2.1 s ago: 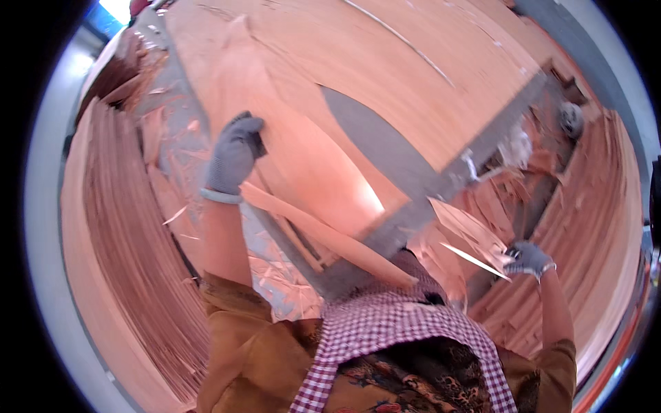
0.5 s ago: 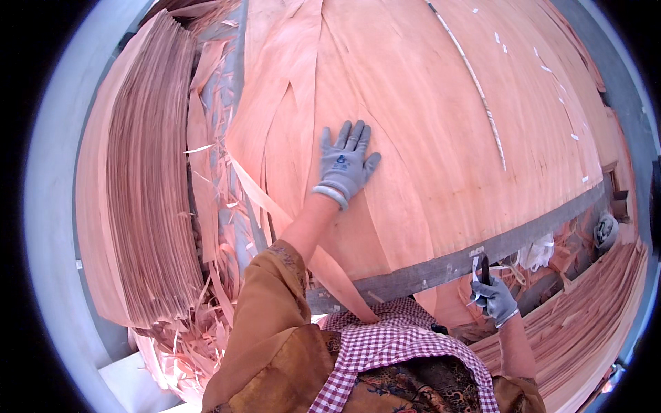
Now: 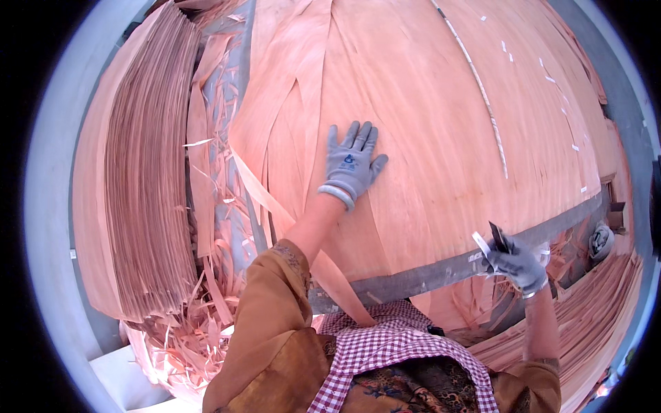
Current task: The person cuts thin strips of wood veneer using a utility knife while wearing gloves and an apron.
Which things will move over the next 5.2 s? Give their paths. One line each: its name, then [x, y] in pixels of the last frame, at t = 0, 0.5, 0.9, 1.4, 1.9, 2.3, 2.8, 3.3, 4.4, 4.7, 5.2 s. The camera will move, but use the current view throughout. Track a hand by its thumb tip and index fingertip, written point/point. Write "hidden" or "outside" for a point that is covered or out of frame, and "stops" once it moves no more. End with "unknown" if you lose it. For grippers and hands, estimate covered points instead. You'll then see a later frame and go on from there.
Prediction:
black utility knife: [499, 237] [376, 96] [374, 103] [401, 130] [419, 168] [413, 169] [385, 200] [544, 285] [552, 253] [570, 252] [622, 324]
short white tape strip: [482, 246] [365, 106] [373, 113] [394, 142] [423, 184] [403, 187] [386, 193] [370, 200] stops
left hand: [381, 157]/[371, 129] [380, 149]/[375, 136] [382, 147]/[373, 123] [382, 146]/[376, 113] [410, 202]/[413, 176] [375, 191]/[374, 168] [374, 226]/[375, 198] [376, 255]/[400, 248] [522, 277]/[525, 271] [530, 260]/[530, 244] [572, 272]/[568, 269]
right hand: [489, 254]/[485, 251] [381, 112]/[378, 113] [383, 117]/[383, 114] [402, 149]/[407, 154] [422, 183]/[426, 185] [409, 189]/[405, 186] [394, 217]/[400, 219] [544, 275]/[538, 271] [545, 252]/[546, 246] [564, 252]/[563, 247] [631, 326]/[635, 318]

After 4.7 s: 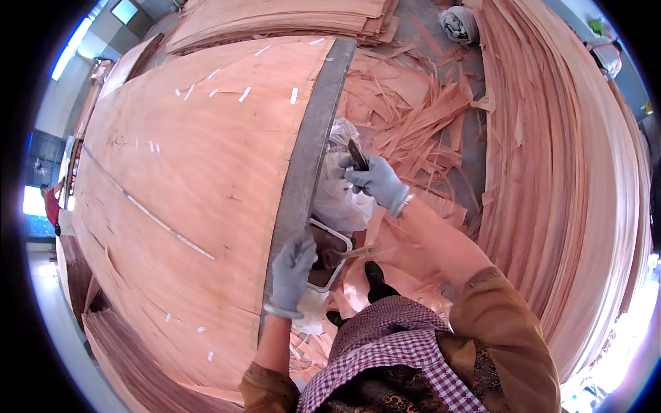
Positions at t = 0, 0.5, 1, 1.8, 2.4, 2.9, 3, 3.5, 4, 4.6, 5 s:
black utility knife: [357, 156] [549, 71] [465, 148] [357, 242] [389, 265] [360, 253] [356, 251] [336, 240] [357, 225] [259, 349] [247, 312]
long white perforated tape strip: hidden [429, 129] [357, 228] [332, 251] [354, 271] [351, 229] [354, 224] [314, 297] [336, 383] [261, 369] [253, 344]
wooden-handled brush: [349, 254] [349, 254] [349, 254] [358, 272] [364, 284] [336, 263] [335, 262] [330, 254] hidden hidden hidden
left hand: [314, 251]/[305, 233] [351, 203]/[349, 202] [315, 252]/[319, 237] [324, 271]/[323, 272] [324, 271]/[323, 271] [320, 262]/[312, 259] [325, 261]/[315, 255] [330, 359]/[327, 354] outside [255, 381]/[257, 383] [249, 366]/[246, 370]
right hand: [346, 174]/[342, 170] [565, 52]/[553, 36] [464, 160]/[460, 153] [356, 259]/[353, 247] [388, 284]/[384, 279] [360, 268]/[355, 259] [357, 265]/[354, 257] [344, 251]/[342, 243] [359, 231]/[354, 224] [268, 360]/[269, 357] [258, 322]/[261, 311]

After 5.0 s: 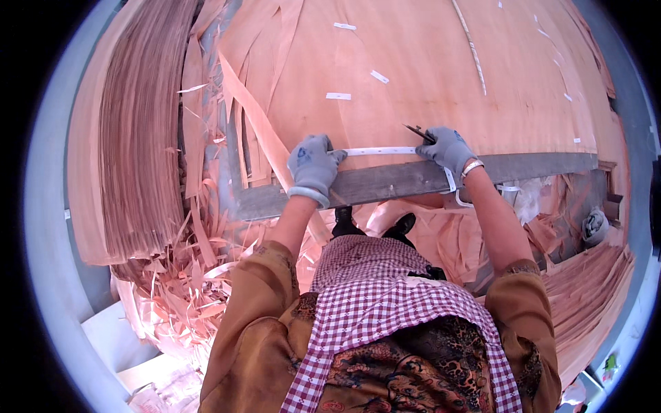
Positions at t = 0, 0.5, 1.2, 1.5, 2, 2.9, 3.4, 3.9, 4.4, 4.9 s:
black utility knife: [421, 134] [433, 139] [432, 149] [419, 136] [259, 204] [231, 42] [273, 22] outside hidden outside
long ragged veneer sheet: [256, 31] [256, 31] [256, 31] [256, 31] [256, 31] [254, 12] outside outside hidden outside
long white perforated tape strip: [382, 151] [452, 181] [420, 167] [418, 163] [238, 219] [162, 223] [111, 162] [140, 73] [173, 13] hidden
left hand: [339, 153]/[327, 151] [407, 168]/[414, 144] [392, 183]/[391, 140] [370, 178]/[368, 143] [238, 222]/[247, 222] [109, 252]/[111, 251] [101, 159]/[101, 158] [131, 56]/[130, 49] outside outside
right hand: [419, 151]/[429, 151] [429, 153]/[432, 157] [425, 169]/[423, 164] [414, 150]/[411, 144] [256, 228]/[255, 213] [223, 56]/[232, 56] [262, 36]/[273, 25] outside unknown

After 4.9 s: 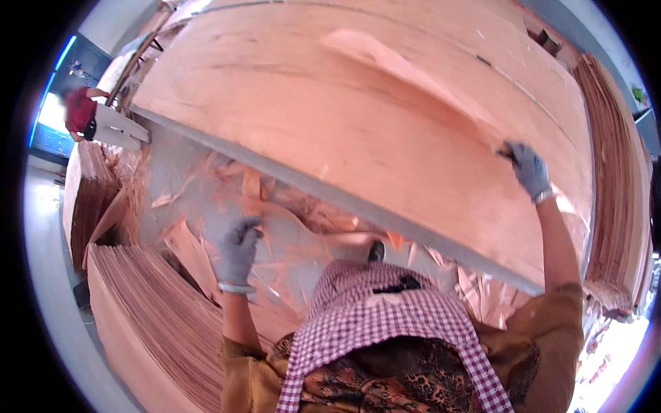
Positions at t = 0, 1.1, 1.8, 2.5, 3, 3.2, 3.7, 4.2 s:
black utility knife: [506, 154] [488, 159] [476, 74] [427, 90] [469, 76] [452, 99] [471, 83] [362, 52]
long ragged veneer sheet: [439, 93] [353, 117] [388, 13] [395, 64] [389, 46] [378, 58] [377, 62] [359, 54]
long white perforated tape strip: hidden [234, 125] [253, 66] [283, 47] [276, 40] [274, 47] [279, 53] [276, 66]
left hand: [250, 230]/[257, 220] [290, 131]/[288, 120] [279, 10]/[286, 1] [346, 65]/[349, 55] [337, 35]/[338, 34] [331, 52]/[331, 50] [351, 53]/[349, 53] [348, 56]/[351, 46]
right hand: [516, 161]/[508, 145] [497, 171]/[496, 153] [486, 75]/[482, 63] [444, 96]/[438, 89] [472, 84]/[474, 74] [459, 104]/[459, 96] [473, 91]/[473, 88] [369, 57]/[376, 63]

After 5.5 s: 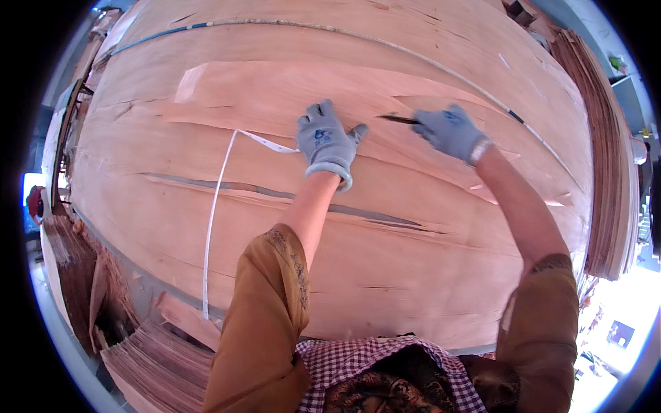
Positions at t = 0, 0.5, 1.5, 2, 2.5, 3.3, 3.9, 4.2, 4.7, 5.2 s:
black utility knife: [401, 120] [424, 127] [498, 209] [521, 96] [424, 151] [419, 150] [438, 225] [465, 263] [515, 191] [484, 160]
long ragged veneer sheet: [341, 103] [341, 103] [341, 103] [366, 109] [308, 87] [264, 51] [251, 136] stops
leaf-shaped veneer patch: hidden hidden hidden hidden hidden [403, 149] [450, 162] [450, 162] [416, 141] [403, 140]
long white perforated tape strip: [222, 170] [226, 169] [225, 164] [225, 171] [218, 197] [198, 231] [385, 340] [409, 312] [435, 262] [426, 238]
left hand: [360, 130]/[326, 108] [365, 130]/[327, 105] [358, 128]/[323, 103] [356, 126]/[322, 106] [357, 131]/[332, 108] [127, 97]/[128, 99] [401, 290]/[424, 242] [452, 266]/[471, 241] [433, 197]/[443, 165] [439, 172]/[440, 163]
right hand: [421, 129]/[422, 128] [440, 139]/[440, 135] [501, 219]/[500, 204] [520, 110]/[527, 96] [422, 158]/[427, 153] [423, 159]/[429, 156] [426, 249]/[411, 246] [449, 284]/[439, 282] [502, 204]/[497, 202] [472, 174]/[469, 174]

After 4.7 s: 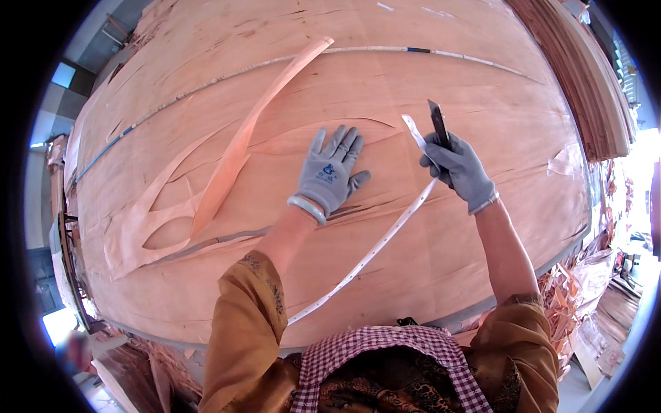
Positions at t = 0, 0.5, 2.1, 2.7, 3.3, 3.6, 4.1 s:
black utility knife: [438, 124] [401, 111] [409, 112] [404, 113] [407, 124] [384, 144] [280, 118]
leaf-shaped veneer patch: [315, 134] [309, 138] [310, 140] [314, 141] [297, 143] stops
long white perforated tape strip: [387, 235] [380, 214] [388, 225] [383, 220] [386, 217] [376, 228] [329, 219]
left hand: [364, 173]/[358, 139] [361, 146]/[357, 139] [365, 152]/[367, 134] [369, 151]/[370, 136] [386, 153]/[394, 133] [383, 151]/[395, 130] [255, 166]/[247, 143]
right hand: [429, 145]/[427, 144] [395, 131]/[393, 131] [404, 129]/[402, 132] [402, 133]/[399, 133] [405, 144]/[413, 146] [384, 159]/[386, 162] [276, 143]/[278, 142]

